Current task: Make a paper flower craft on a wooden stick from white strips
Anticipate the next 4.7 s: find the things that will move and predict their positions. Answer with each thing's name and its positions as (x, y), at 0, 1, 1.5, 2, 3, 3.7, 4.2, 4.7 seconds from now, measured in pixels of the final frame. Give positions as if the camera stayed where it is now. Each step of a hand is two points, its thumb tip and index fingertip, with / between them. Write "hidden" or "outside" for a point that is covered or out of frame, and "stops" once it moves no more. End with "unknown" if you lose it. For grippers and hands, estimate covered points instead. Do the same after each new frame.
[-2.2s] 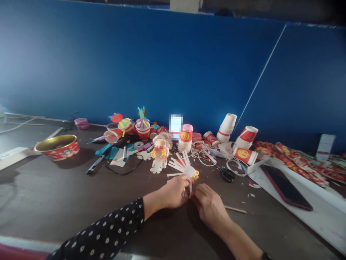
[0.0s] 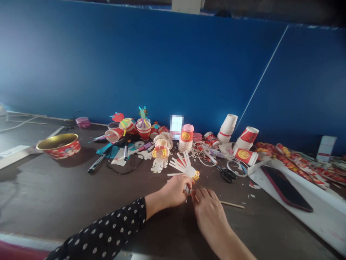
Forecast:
thin wooden stick: (227, 204) (226, 202) (228, 201) (226, 198) (229, 198) (226, 194) stops
left hand: (185, 192)/(192, 192) (189, 192)/(192, 197) (181, 187)/(193, 185) (185, 186)/(193, 184) (189, 186)/(192, 192) (184, 185)/(191, 180) (186, 186)/(190, 182) (188, 183)/(189, 187)
right hand: (196, 200)/(192, 198) (201, 203)/(192, 194) (199, 201)/(192, 194) (196, 193)/(192, 191) (210, 203)/(195, 188) (203, 194)/(196, 185) (203, 191)/(196, 180) (204, 194)/(197, 177)

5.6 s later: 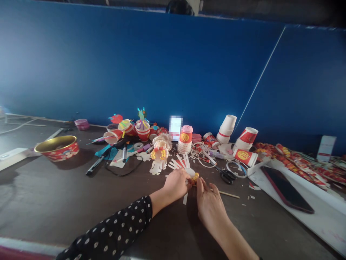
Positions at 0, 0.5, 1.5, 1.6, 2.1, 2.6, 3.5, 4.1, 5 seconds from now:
thin wooden stick: (225, 194) (226, 194) (236, 198) (237, 199) (244, 196) (236, 195) (234, 195) (231, 197) (231, 204)
left hand: (190, 184)/(191, 185) (191, 184)/(193, 185) (193, 184)/(193, 185) (193, 184)/(193, 185) (193, 182)/(194, 184) (191, 181)/(191, 183) (193, 206)/(192, 188) (193, 195)/(190, 196) (191, 196)/(189, 199)
right hand: (203, 196)/(197, 179) (203, 188)/(196, 184) (207, 186)/(202, 190) (207, 186)/(202, 190) (215, 188)/(210, 191) (208, 188)/(204, 191) (205, 188)/(202, 192) (202, 192)/(199, 198) (196, 198)/(194, 200)

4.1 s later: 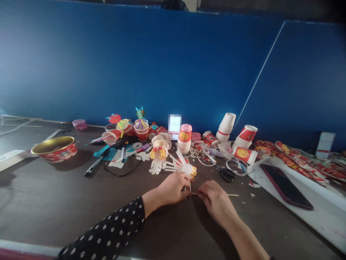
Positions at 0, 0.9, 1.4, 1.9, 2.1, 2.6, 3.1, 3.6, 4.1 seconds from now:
thin wooden stick: (231, 195) (230, 203) stops
right hand: (202, 191)/(198, 197) (196, 197)/(193, 199) stops

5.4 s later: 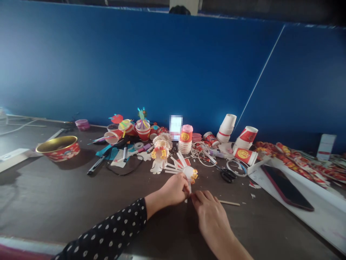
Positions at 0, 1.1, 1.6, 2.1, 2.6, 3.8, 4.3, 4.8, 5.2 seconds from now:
thin wooden stick: (225, 202) (223, 198) (222, 198) (223, 197) (222, 196) (227, 194) (224, 192) (222, 189) (221, 188)
left hand: (187, 195)/(190, 197) (184, 187)/(190, 189) (188, 193)/(190, 194) (190, 193)/(191, 194) (185, 190)/(190, 187) (188, 188)/(190, 190) (188, 190)/(189, 185) (189, 187)/(189, 187) (193, 182)/(192, 186)
right hand: (198, 202)/(192, 201) (197, 197)/(191, 192) (199, 199)/(191, 191) (200, 204)/(190, 193) (199, 200)/(191, 189) (210, 202)/(197, 196) (207, 198)/(197, 192) (204, 195)/(196, 187) (203, 193)/(195, 184)

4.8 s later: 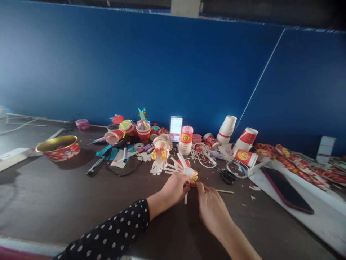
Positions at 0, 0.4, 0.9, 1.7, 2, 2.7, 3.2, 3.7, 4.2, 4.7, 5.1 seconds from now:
thin wooden stick: (222, 191) (221, 190) (219, 189) (223, 189) (228, 189) (208, 187) (205, 190) (202, 191) (230, 191) stops
left hand: (189, 188)/(189, 188) (193, 183)/(192, 187) (193, 183)/(189, 190) (191, 183)/(190, 191) (194, 183)/(192, 188) (191, 183)/(191, 187) (192, 181)/(190, 185) (191, 180)/(191, 185) (193, 180)/(190, 183) (194, 201)/(189, 193) (192, 201)/(189, 195)
right hand: (204, 197)/(196, 188) (203, 194)/(195, 185) (207, 198)/(196, 182) (204, 193)/(196, 186) (202, 186)/(197, 188) (214, 186)/(210, 191) (209, 187)/(207, 192) (206, 188)/(203, 193) (204, 188)/(201, 192) (205, 188)/(202, 192) (204, 190)/(201, 195)

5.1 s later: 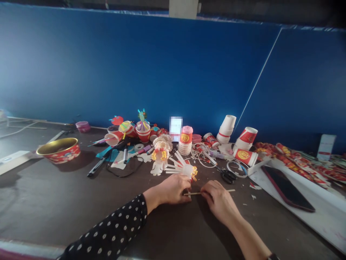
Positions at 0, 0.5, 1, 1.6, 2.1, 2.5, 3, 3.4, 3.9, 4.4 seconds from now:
thin wooden stick: (230, 191) (230, 190) (230, 191) (225, 191) (225, 195) (223, 194) (225, 194) (225, 195) (225, 194) (226, 198)
left hand: (192, 201)/(190, 195) (192, 197)/(188, 196) (194, 199)/(190, 196) (192, 193)/(188, 194) (191, 192)/(190, 195) (191, 194)/(189, 195) (188, 194)/(191, 192) (190, 194)/(189, 194) stops
right hand: (205, 190)/(202, 195) (205, 189)/(202, 194) (203, 189)/(200, 193) (194, 195)/(192, 198) (192, 194)/(191, 196) (195, 192)/(192, 195) (195, 193)/(190, 195) (193, 194)/(190, 196) (193, 194)/(191, 197) (194, 193)/(193, 196)

